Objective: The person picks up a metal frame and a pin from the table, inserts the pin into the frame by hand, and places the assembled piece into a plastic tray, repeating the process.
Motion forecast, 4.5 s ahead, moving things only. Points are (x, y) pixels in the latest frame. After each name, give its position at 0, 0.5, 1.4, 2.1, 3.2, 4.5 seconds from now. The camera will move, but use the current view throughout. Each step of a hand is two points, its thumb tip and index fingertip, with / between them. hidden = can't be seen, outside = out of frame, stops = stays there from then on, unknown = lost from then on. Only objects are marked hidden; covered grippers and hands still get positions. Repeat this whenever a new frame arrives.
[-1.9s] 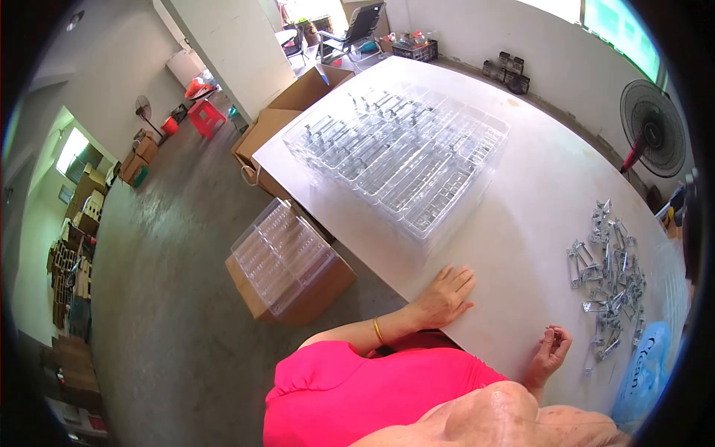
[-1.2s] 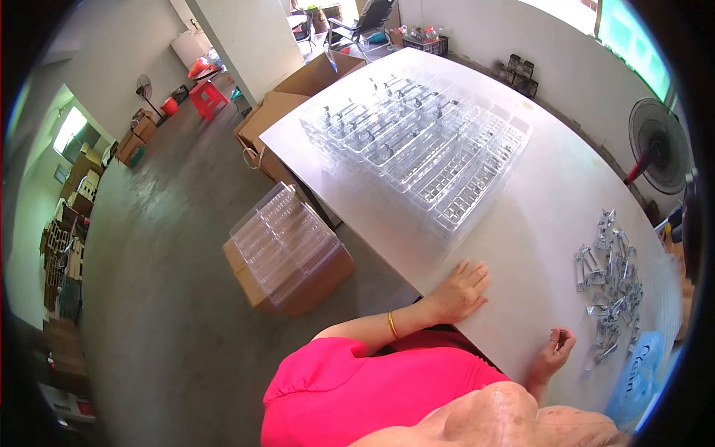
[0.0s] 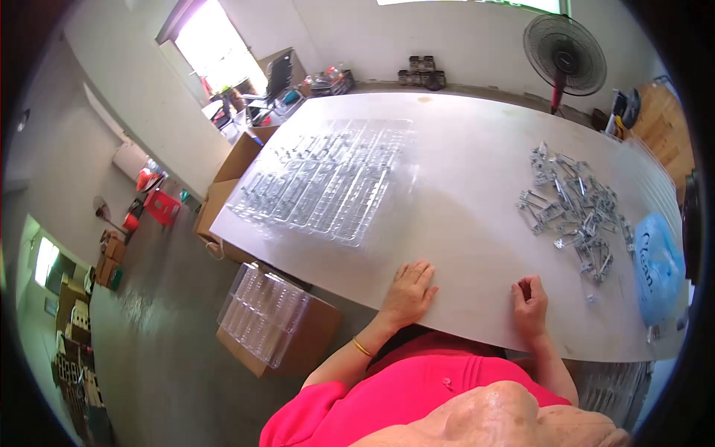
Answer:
thin metal pin: hidden hidden (518, 291) hidden hidden (514, 259)
rectangular metal frame: (530, 215) (530, 215) (530, 215) (530, 215) (530, 215) (498, 273)
left hand: (436, 289)/(433, 269) (436, 289)/(433, 269) (579, 342)/(594, 315) (570, 264)/(590, 231) (480, 293)/(481, 290) (491, 264)/(497, 269)
right hand: (517, 286)/(522, 286) (523, 282)/(526, 284) (524, 283)/(526, 284) (520, 291)/(526, 290) (538, 211)/(543, 211) (516, 257)/(517, 259)

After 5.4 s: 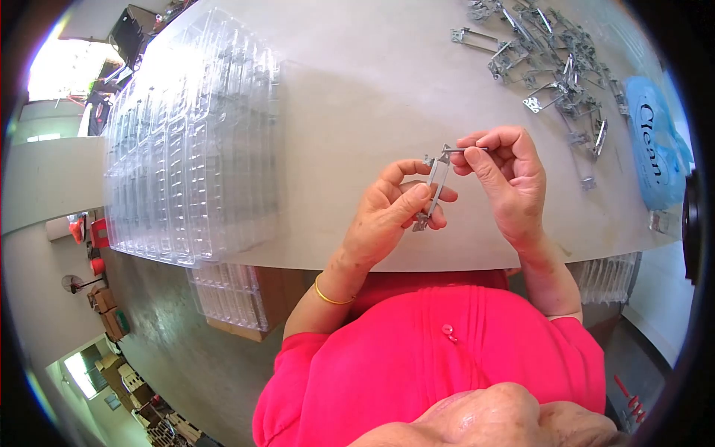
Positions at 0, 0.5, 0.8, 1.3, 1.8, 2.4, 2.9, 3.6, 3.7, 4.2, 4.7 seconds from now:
thin metal pin: (465, 150) (459, 153) (452, 160) (446, 167) (444, 170) (458, 163) (451, 171) (450, 185) (449, 186) (457, 172) (442, 185)
rectangular metal frame: (432, 188) (431, 193) (433, 192) (440, 196) (435, 203) (421, 195) (421, 201) (437, 226) (437, 228) (415, 203) (426, 209)
left hand: (421, 183)/(433, 170) (423, 189)/(435, 173) (431, 200)/(432, 169) (439, 211)/(440, 171) (436, 217)/(428, 177) (408, 190)/(427, 168) (417, 207)/(428, 175) (431, 239)/(444, 208) (431, 241)/(441, 211) (406, 199)/(422, 179) (421, 212)/(429, 187)
right hand: (476, 153)/(483, 144) (473, 159)/(483, 154) (472, 164)/(478, 170) (471, 165)/(467, 191) (459, 175)/(461, 169) (470, 172)/(468, 174) (465, 179)/(463, 175) (456, 185)/(458, 198) (456, 189)/(457, 199) (467, 182)/(463, 182) (460, 193)/(455, 185)

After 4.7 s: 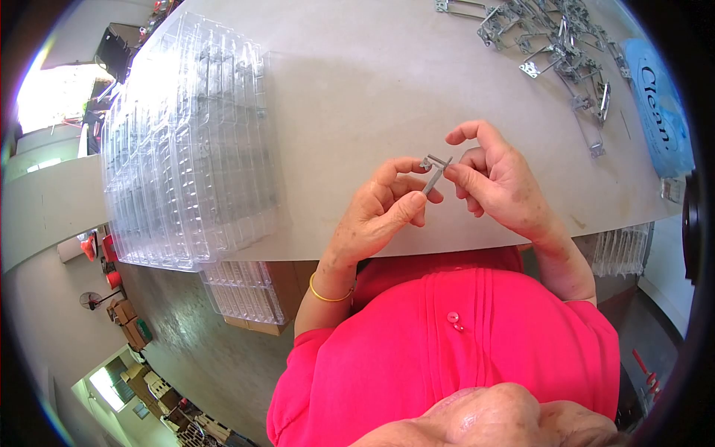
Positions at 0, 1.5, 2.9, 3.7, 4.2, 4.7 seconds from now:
thin metal pin: (439, 161) (448, 146) (432, 140) (439, 133) (444, 108) (454, 115)
rectangular metal frame: (427, 188) (404, 139) (402, 164) (411, 157) (429, 140) (438, 142)
left hand: (419, 192)/(426, 164) (396, 163)/(410, 139) (384, 163)/(411, 149) (409, 166)/(415, 144) (437, 153)/(433, 131) (448, 150)/(435, 147)
right hand: (459, 168)/(453, 159) (450, 155)/(446, 157) (445, 155)/(442, 153) (452, 142)/(441, 126) (453, 114)/(453, 116) (459, 119)/(463, 122)

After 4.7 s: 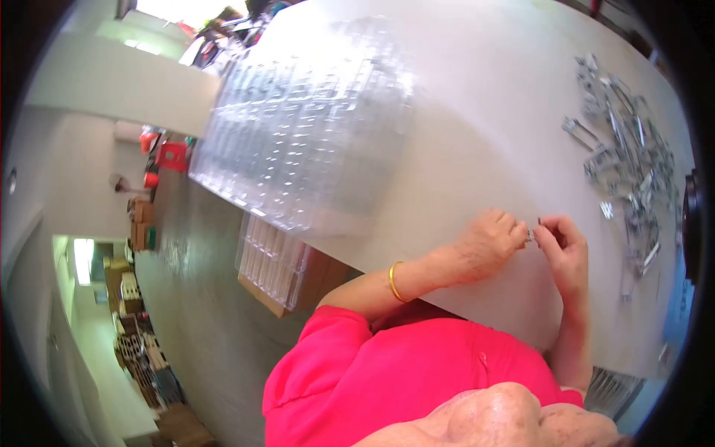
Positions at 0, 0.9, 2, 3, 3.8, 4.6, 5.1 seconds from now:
thin metal pin: (540, 222) (556, 222) (548, 236) (547, 223) (542, 227) (568, 214) (554, 210)
rectangular metal frame: (518, 237) (523, 233) (528, 248) (525, 236) (521, 219) (532, 234) (507, 221)
left hand: (522, 246)/(515, 239) (528, 219)/(535, 236) (520, 255)/(529, 241) (532, 225)/(531, 239) (524, 226)/(521, 225) (507, 218)/(507, 210) (491, 218)/(488, 215)
right hand: (542, 227)/(543, 231) (556, 230)/(564, 226) (561, 237)/(548, 236) (556, 234)/(562, 234) (553, 238)/(547, 242) (571, 225)/(566, 227) (558, 221)/(555, 220)

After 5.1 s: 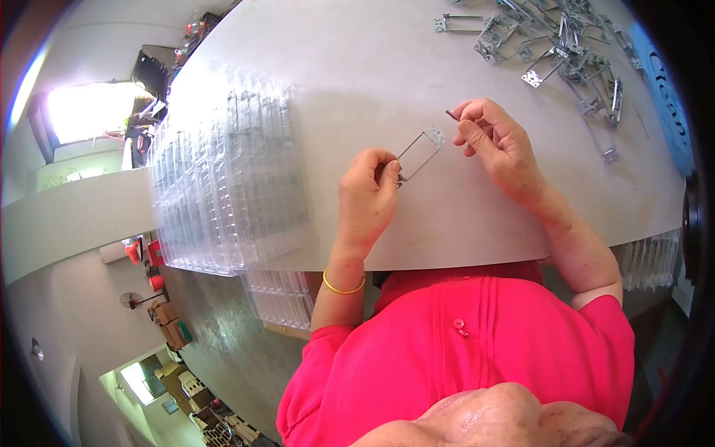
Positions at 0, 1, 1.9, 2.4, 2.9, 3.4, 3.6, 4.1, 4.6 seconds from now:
rectangular metal frame: (418, 156) (383, 254) (174, 247) (174, 226) (175, 222) (176, 218) (176, 217) (160, 240) hidden
left hand: (399, 164)/(396, 163) (382, 238)/(372, 239) (179, 248)/(184, 253) (185, 233)/(188, 239) (190, 232)/(193, 237) (194, 232)/(194, 233) (195, 231)/(194, 233) (239, 237)/(234, 258) (395, 432)/(379, 352)

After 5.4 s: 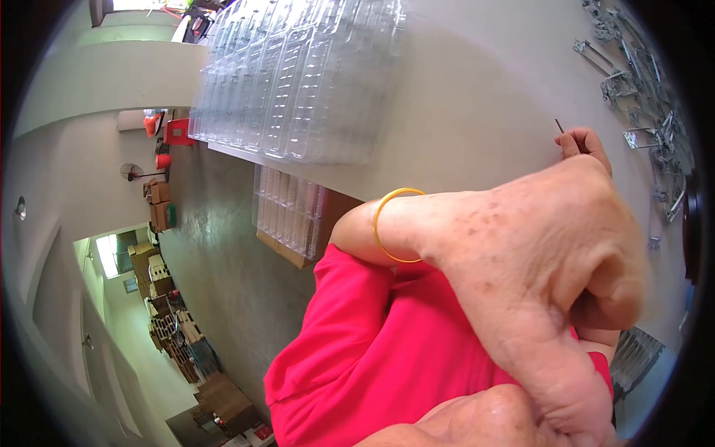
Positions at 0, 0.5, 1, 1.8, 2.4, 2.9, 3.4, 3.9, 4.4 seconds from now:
thin metal pin: (560, 126) (560, 126) (559, 126) (558, 127) (561, 126) (566, 123) (580, 119) (586, 120) (568, 122)
rectangular metal frame: (597, 58) (597, 58) (597, 58) (597, 58) (597, 58) (597, 58) (596, 61) (541, 121) (553, 156)
left hand: (655, 299)/(564, 293) (671, 290)/(595, 271) (630, 331)/(573, 295) (571, 383)/(537, 353) (548, 361)/(544, 357) (602, 68)/(585, 74) (588, 63)/(595, 51) (538, 143)/(539, 134) (556, 175)/(554, 173)
right hand: (564, 133)/(563, 139) (563, 137)/(564, 143) (564, 139)/(562, 139) (564, 140)/(564, 144) (568, 140)/(567, 145) (572, 139)/(571, 143) (584, 135)/(584, 140) (588, 135)/(587, 136) (576, 135)/(573, 139)

